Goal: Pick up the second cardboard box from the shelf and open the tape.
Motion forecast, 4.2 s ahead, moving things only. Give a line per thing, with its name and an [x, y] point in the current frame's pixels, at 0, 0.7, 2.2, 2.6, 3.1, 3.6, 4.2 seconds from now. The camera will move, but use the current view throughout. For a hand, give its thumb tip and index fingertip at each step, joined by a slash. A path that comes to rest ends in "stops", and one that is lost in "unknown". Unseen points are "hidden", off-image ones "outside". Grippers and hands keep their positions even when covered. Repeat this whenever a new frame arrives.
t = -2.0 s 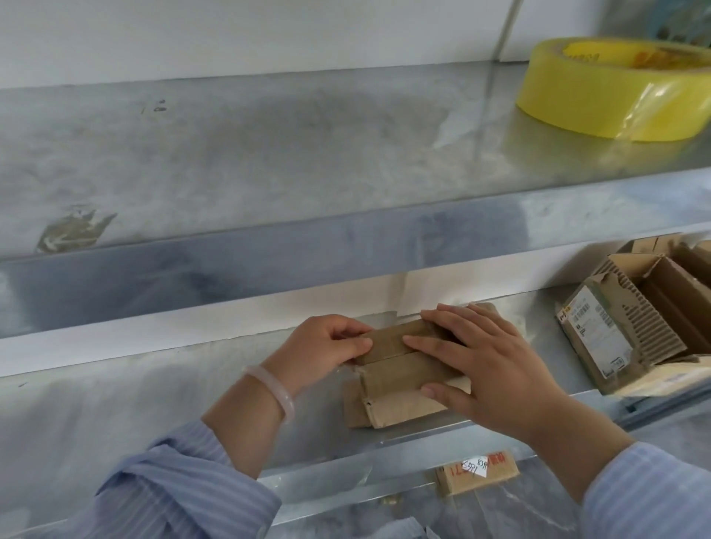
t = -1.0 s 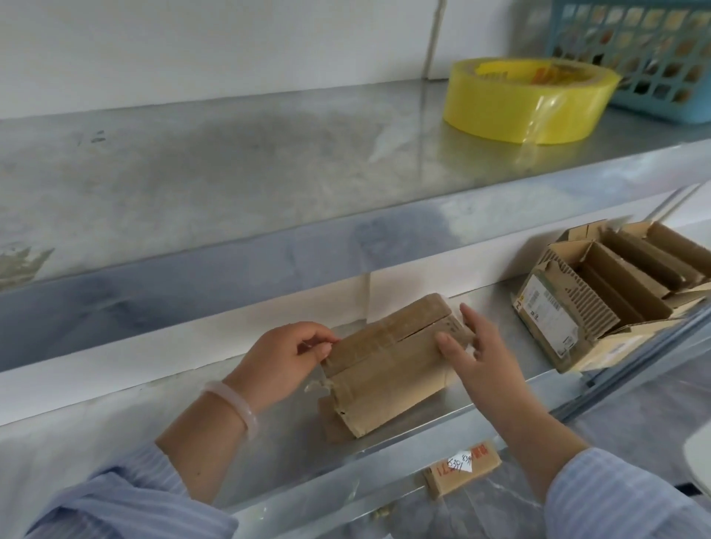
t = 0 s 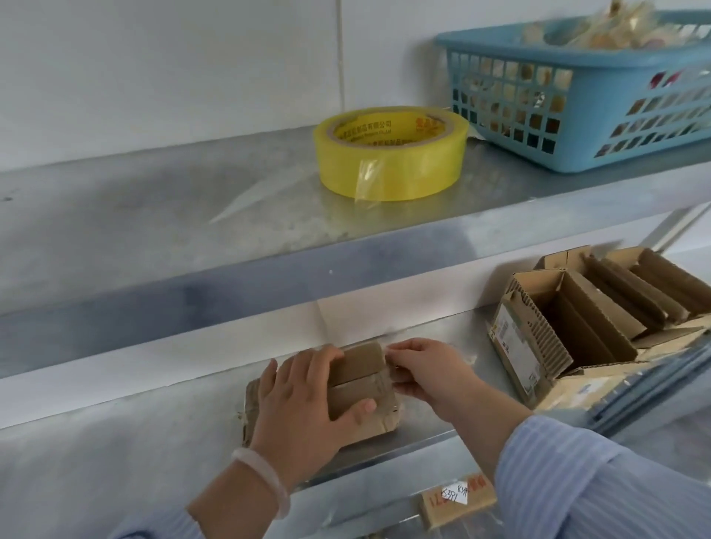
small cardboard box with a scribbled white and blue label: [331, 400] [340, 400] [340, 400] [342, 395] stops
left hand: [371, 398]/[343, 356] [370, 401]/[345, 355] [371, 384]/[345, 343] [369, 373]/[344, 340] [368, 369]/[342, 336] stops
right hand: [386, 353]/[380, 355] [385, 345]/[382, 348] [382, 341]/[384, 342] [390, 325]/[393, 310] [376, 326]/[376, 322] [376, 331]/[376, 319] [373, 336]/[383, 342]

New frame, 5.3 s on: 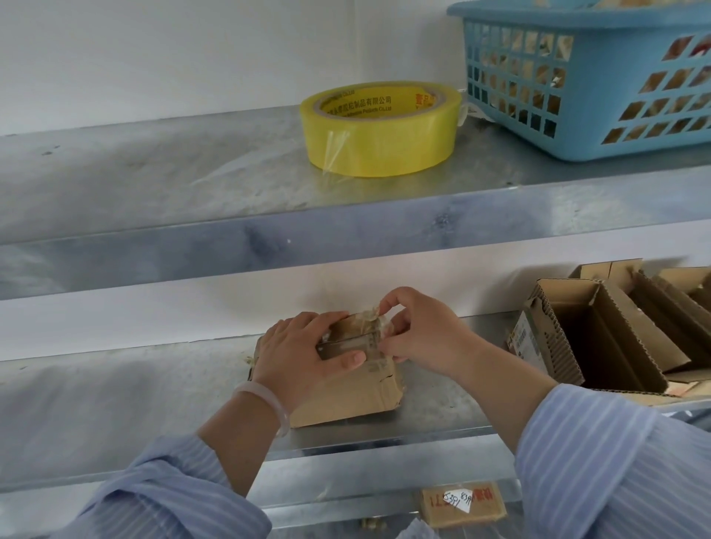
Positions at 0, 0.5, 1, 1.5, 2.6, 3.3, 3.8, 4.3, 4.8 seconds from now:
crumpled strip of packing tape: [364, 323] [361, 323] [360, 307] [365, 311] [336, 321] [326, 329] [329, 334] [281, 338] [326, 341]
left hand: [362, 348]/[344, 315] [362, 350]/[344, 315] [363, 329]/[341, 304] [364, 333]/[341, 307] [342, 328]/[337, 337] [324, 330]/[333, 329] [336, 333]/[331, 329] [255, 341]/[264, 339] [322, 333]/[331, 321]
right hand: [381, 348]/[376, 317] [385, 348]/[376, 315] [388, 334]/[395, 325] [388, 342]/[387, 355] [363, 320]/[349, 308] [357, 356]/[353, 329] [349, 366]/[354, 327] [347, 357]/[344, 329] [345, 356]/[348, 335]

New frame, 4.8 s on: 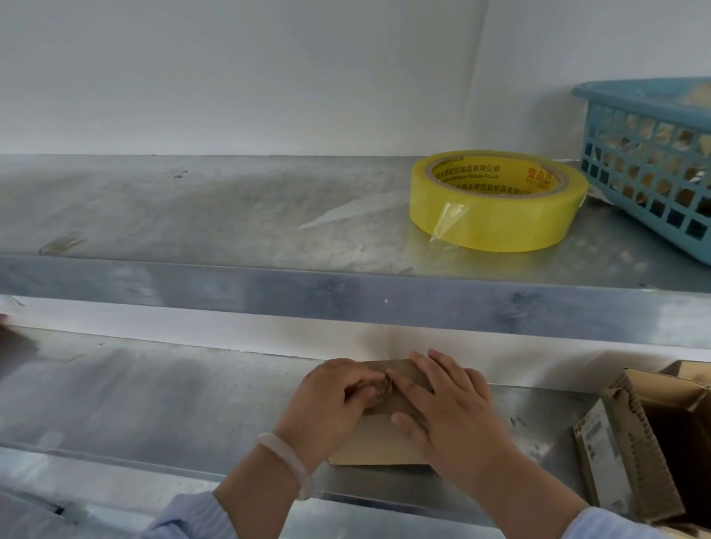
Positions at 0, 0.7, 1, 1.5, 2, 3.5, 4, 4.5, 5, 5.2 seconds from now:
small cardboard box with a scribbled white and blue label: [389, 417] [378, 413] stops
crumpled strip of packing tape: [379, 388] [321, 377] [340, 374] [344, 387] [297, 371] [306, 367] [332, 369] [337, 368] [286, 374] [292, 368]
left hand: [377, 379]/[386, 368] [292, 374]/[305, 373] [330, 369]/[342, 350] [350, 377]/[346, 372] [279, 374]/[291, 359] [280, 353]/[298, 349] [334, 372]/[331, 360] [336, 378]/[331, 351] [299, 374]/[300, 375] [299, 370]/[302, 367]
right hand: [396, 409]/[399, 384] [396, 411]/[394, 379] [394, 414]/[392, 379] [396, 420]/[393, 382] [394, 417]/[391, 379] [394, 415]/[390, 373] [391, 425]/[390, 371] [392, 419]/[390, 371] stops

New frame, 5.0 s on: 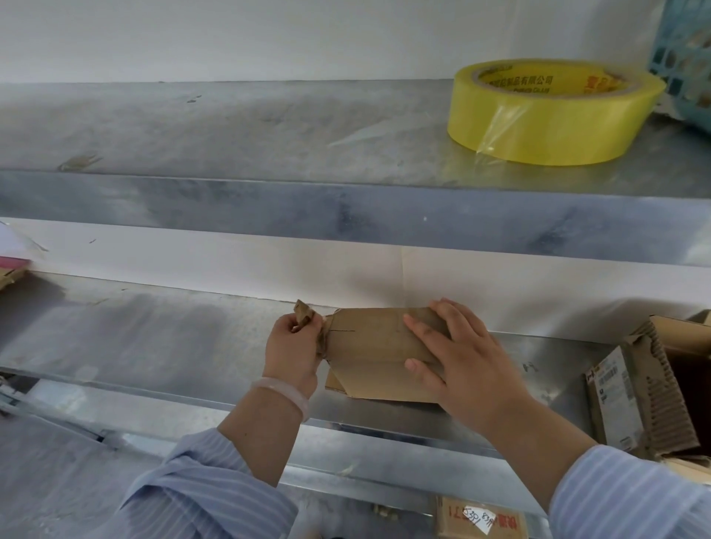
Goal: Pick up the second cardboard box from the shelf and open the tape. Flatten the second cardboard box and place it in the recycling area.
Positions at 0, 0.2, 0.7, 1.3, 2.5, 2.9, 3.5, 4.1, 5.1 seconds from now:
crumpled strip of packing tape: [306, 316] [311, 310] [318, 310] [324, 307] [328, 321] [317, 294] [350, 319] [316, 308] [326, 314]
left hand: [318, 316]/[319, 317] [319, 312]/[321, 310] [325, 340]/[324, 342] [312, 324]/[317, 319] [313, 315]/[332, 312] [313, 297]/[322, 284] [347, 317]/[350, 316] [315, 312]/[299, 285] [375, 371]/[360, 318]
right hand: [412, 358]/[409, 316] [413, 357]/[411, 316] [413, 359]/[411, 319] [416, 364]/[413, 325] [418, 359]/[415, 327] [429, 359]/[427, 330] [429, 359]/[427, 328] [442, 350]/[445, 308] [455, 378]/[460, 320]

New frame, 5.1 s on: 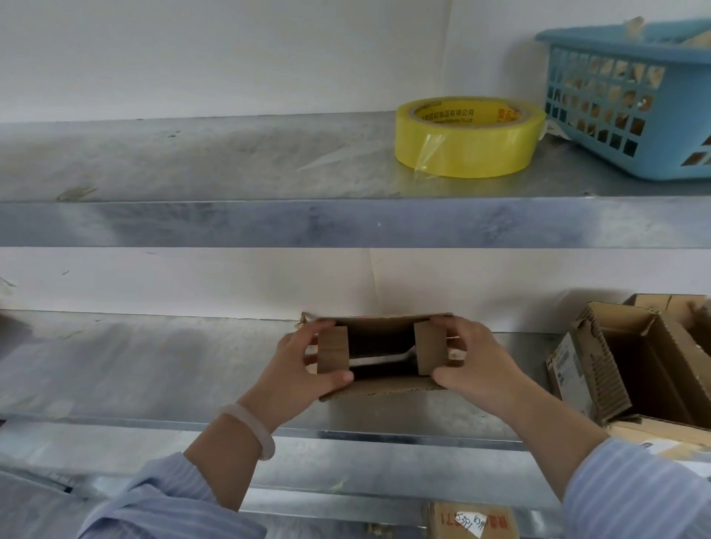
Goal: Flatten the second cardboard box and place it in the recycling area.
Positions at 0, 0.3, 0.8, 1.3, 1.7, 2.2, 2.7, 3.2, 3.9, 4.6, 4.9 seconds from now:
small cardboard box with a scribbled white and blue label: [381, 356] [386, 365] [396, 394] [378, 417] [373, 423] [373, 423] [377, 424] [379, 428] [374, 426] [296, 441] [114, 449]
left hand: [354, 371]/[337, 324] [363, 373]/[337, 328] [320, 427]/[351, 387] [363, 424]/[349, 391] [375, 413]/[356, 382] [378, 408]/[362, 369] [380, 409]/[365, 359] [359, 422]/[356, 389] [361, 442]/[342, 383] [228, 452]/[225, 409] outside
right hand: [427, 370]/[428, 319] [414, 366]/[445, 324] [479, 429]/[456, 397] [434, 438]/[446, 428] [391, 415]/[403, 379] [382, 404]/[393, 353] [380, 401]/[393, 348] [399, 407]/[407, 383] [391, 430]/[405, 378] [298, 464]/[321, 412] [94, 475]/[143, 411]

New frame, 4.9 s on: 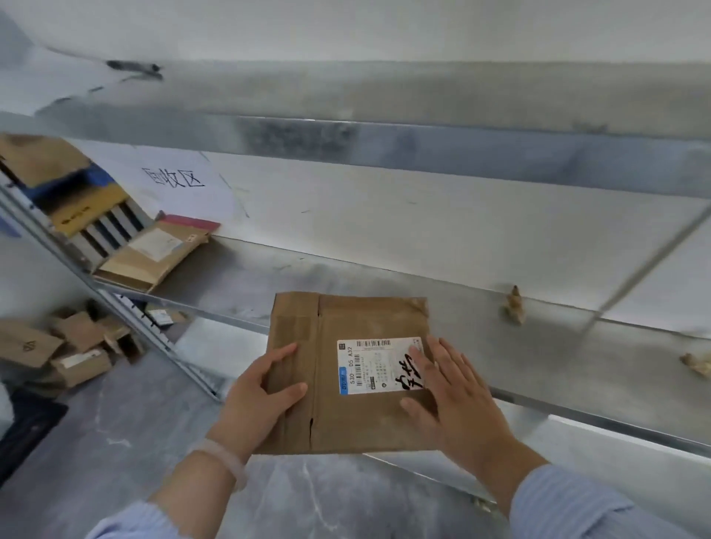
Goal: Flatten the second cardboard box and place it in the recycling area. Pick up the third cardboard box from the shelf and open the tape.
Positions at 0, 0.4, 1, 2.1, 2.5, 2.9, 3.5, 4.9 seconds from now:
small cardboard box with a scribbled white and blue label: [350, 373] [245, 326] [167, 269] [182, 273] [182, 258] [182, 258] hidden hidden
left hand: [305, 381]/[297, 344] [179, 324]/[169, 297] [105, 248]/[97, 229] [147, 258]/[158, 237] [174, 241]/[194, 222] [289, 302]/[322, 273] [651, 457]/[701, 407] outside
right hand: [404, 394]/[412, 347] [270, 323]/[287, 281] [166, 257]/[187, 232] [132, 252]/[180, 238] [162, 253]/[210, 240] [280, 330]/[343, 300] [688, 525]/outside outside

